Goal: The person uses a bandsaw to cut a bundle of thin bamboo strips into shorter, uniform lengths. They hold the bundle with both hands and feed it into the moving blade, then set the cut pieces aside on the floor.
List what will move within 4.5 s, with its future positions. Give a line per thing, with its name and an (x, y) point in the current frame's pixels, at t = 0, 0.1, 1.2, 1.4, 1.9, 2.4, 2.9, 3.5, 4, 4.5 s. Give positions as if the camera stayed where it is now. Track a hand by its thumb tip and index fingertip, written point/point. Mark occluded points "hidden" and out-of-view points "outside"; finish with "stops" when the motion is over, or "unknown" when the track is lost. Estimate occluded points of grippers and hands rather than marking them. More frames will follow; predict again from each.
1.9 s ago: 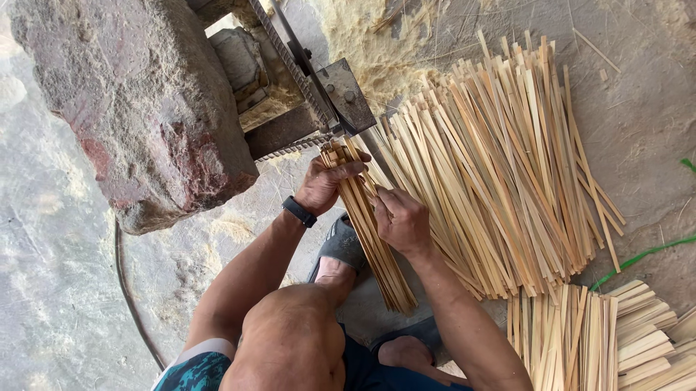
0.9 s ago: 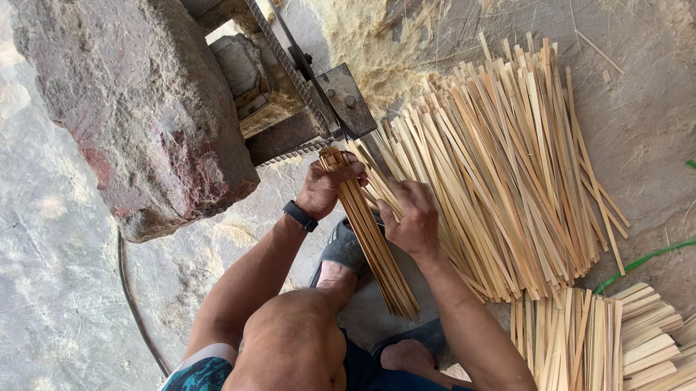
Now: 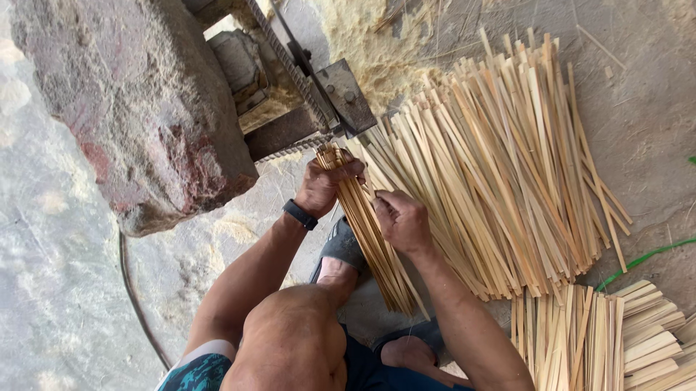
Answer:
left hand: (354, 166)/(352, 160) (352, 163)/(351, 159) (352, 164)/(355, 159) (351, 164)/(351, 159) (351, 162)/(355, 157) (350, 163)/(350, 160) (352, 163)/(354, 157) (346, 162)/(351, 160) (355, 184)/(356, 167) (359, 172)/(361, 166)
right hand: (377, 201)/(376, 196) (376, 201)/(375, 196) (377, 190)/(376, 188) (371, 167)/(371, 163) (386, 195)/(390, 185) (366, 158)/(368, 159) (387, 192)/(384, 182) (369, 163)/(368, 166) (434, 148)/(426, 147) (369, 210)/(379, 193)

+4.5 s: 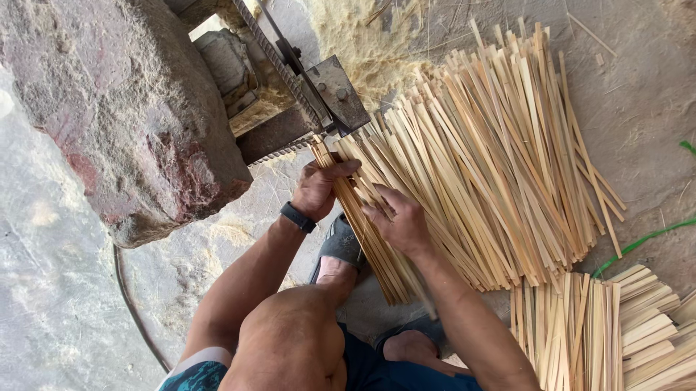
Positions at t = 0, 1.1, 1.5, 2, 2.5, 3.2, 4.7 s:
right hand: (362, 204)/(371, 187) (377, 179)/(377, 171) (370, 175)/(372, 164) (380, 191)/(382, 176) (369, 175)/(368, 157) (372, 175)/(372, 164) (369, 199)/(378, 185)

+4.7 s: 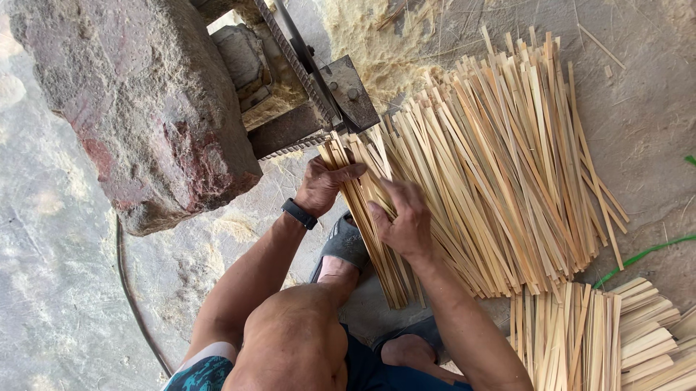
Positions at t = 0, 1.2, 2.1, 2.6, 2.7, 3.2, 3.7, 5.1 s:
left hand: (360, 171)/(361, 163) (355, 165)/(357, 158) (358, 167)/(361, 156) (359, 163)/(359, 160) (363, 163)/(365, 159) (355, 161)/(355, 157) (352, 171)/(353, 151) (358, 166)/(361, 158)
right hand: (377, 198)/(386, 184) (384, 178)/(383, 165) (378, 171)/(379, 161) (391, 190)/(394, 179) (384, 194)/(386, 180) (373, 163)/(375, 152) (367, 161)/(367, 150) (381, 185)/(379, 169)

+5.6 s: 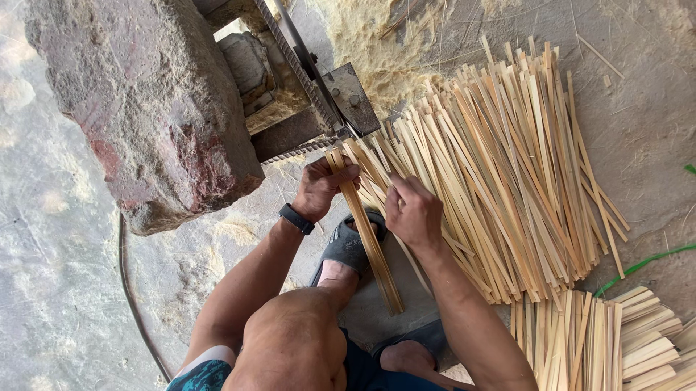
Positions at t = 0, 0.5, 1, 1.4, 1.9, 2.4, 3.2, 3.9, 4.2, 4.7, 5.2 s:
left hand: (354, 170)/(354, 165) (362, 166)/(361, 162) (357, 169)/(355, 163) (360, 166)/(361, 161) (363, 173)/(362, 171) (354, 166)/(356, 161) (356, 172)/(360, 164) (359, 173)/(356, 165) (357, 179)/(360, 175) (360, 156)/(365, 157) (358, 179)/(358, 183)
right hand: (390, 191)/(390, 178) (378, 201)/(378, 198) (372, 167)/(373, 157) (381, 178)/(381, 170) (388, 196)/(394, 184) (362, 162)/(364, 148) (365, 167)/(366, 166) (376, 174)/(378, 164) (366, 162)/(367, 150) (379, 177)/(379, 174) (392, 229)/(417, 189)

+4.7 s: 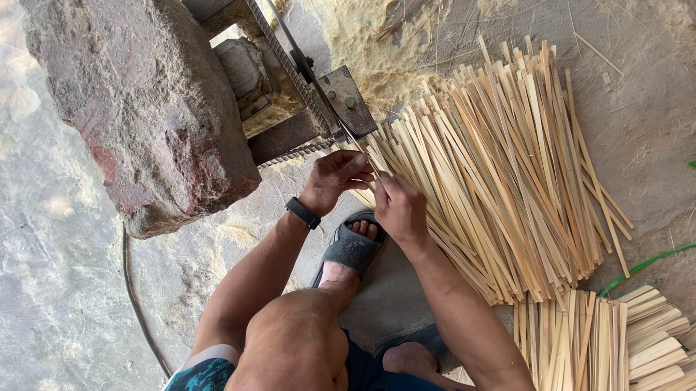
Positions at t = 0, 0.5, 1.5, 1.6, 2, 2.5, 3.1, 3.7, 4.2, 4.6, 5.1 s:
handful of loose bamboo strips: hidden (422, 223) (517, 195) (534, 186) (536, 189) hidden hidden hidden hidden hidden hidden
thick bundle of bamboo strips: hidden hidden hidden hidden hidden outside outside outside (469, 261) (384, 222) (391, 231)
left hand: (359, 158)/(364, 158) (358, 180)/(358, 184) (424, 216)/(413, 213) (443, 217)/(433, 216) (468, 227)/(466, 227) (461, 270)/(461, 255) (432, 268)/(431, 251) (445, 289)/(443, 262) (468, 221)/(470, 186) (377, 185)/(386, 167) (366, 180)/(370, 166)
right hand: (378, 178)/(379, 175) (393, 229)/(418, 190) (512, 219)/(539, 197) (523, 202)/(561, 169) (524, 233)/(583, 198) outside outside outside (472, 293)/(489, 274) (377, 249)/(405, 216) (401, 196)/(400, 190)

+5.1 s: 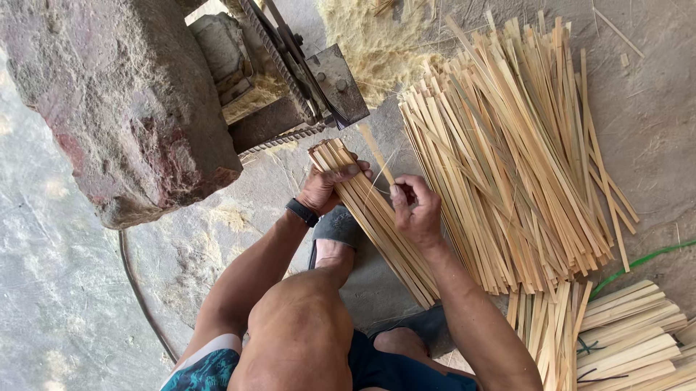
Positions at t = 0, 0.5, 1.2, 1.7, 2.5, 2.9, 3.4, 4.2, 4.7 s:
left hand: (354, 169)/(359, 154) (348, 160)/(351, 142) (346, 157)/(358, 146) (351, 150)/(353, 143) (347, 157)/(351, 142) (362, 164)/(364, 155) (345, 154)/(349, 143) (348, 155)/(351, 147) (353, 158)/(353, 150)
right hand: (390, 187)/(390, 180) (356, 147)/(357, 148) (382, 173)/(381, 165) (378, 173)/(381, 157) (355, 146)/(357, 134) (382, 182)/(387, 171) (351, 144)/(354, 143) (362, 153)/(362, 150) (369, 187)/(376, 179)

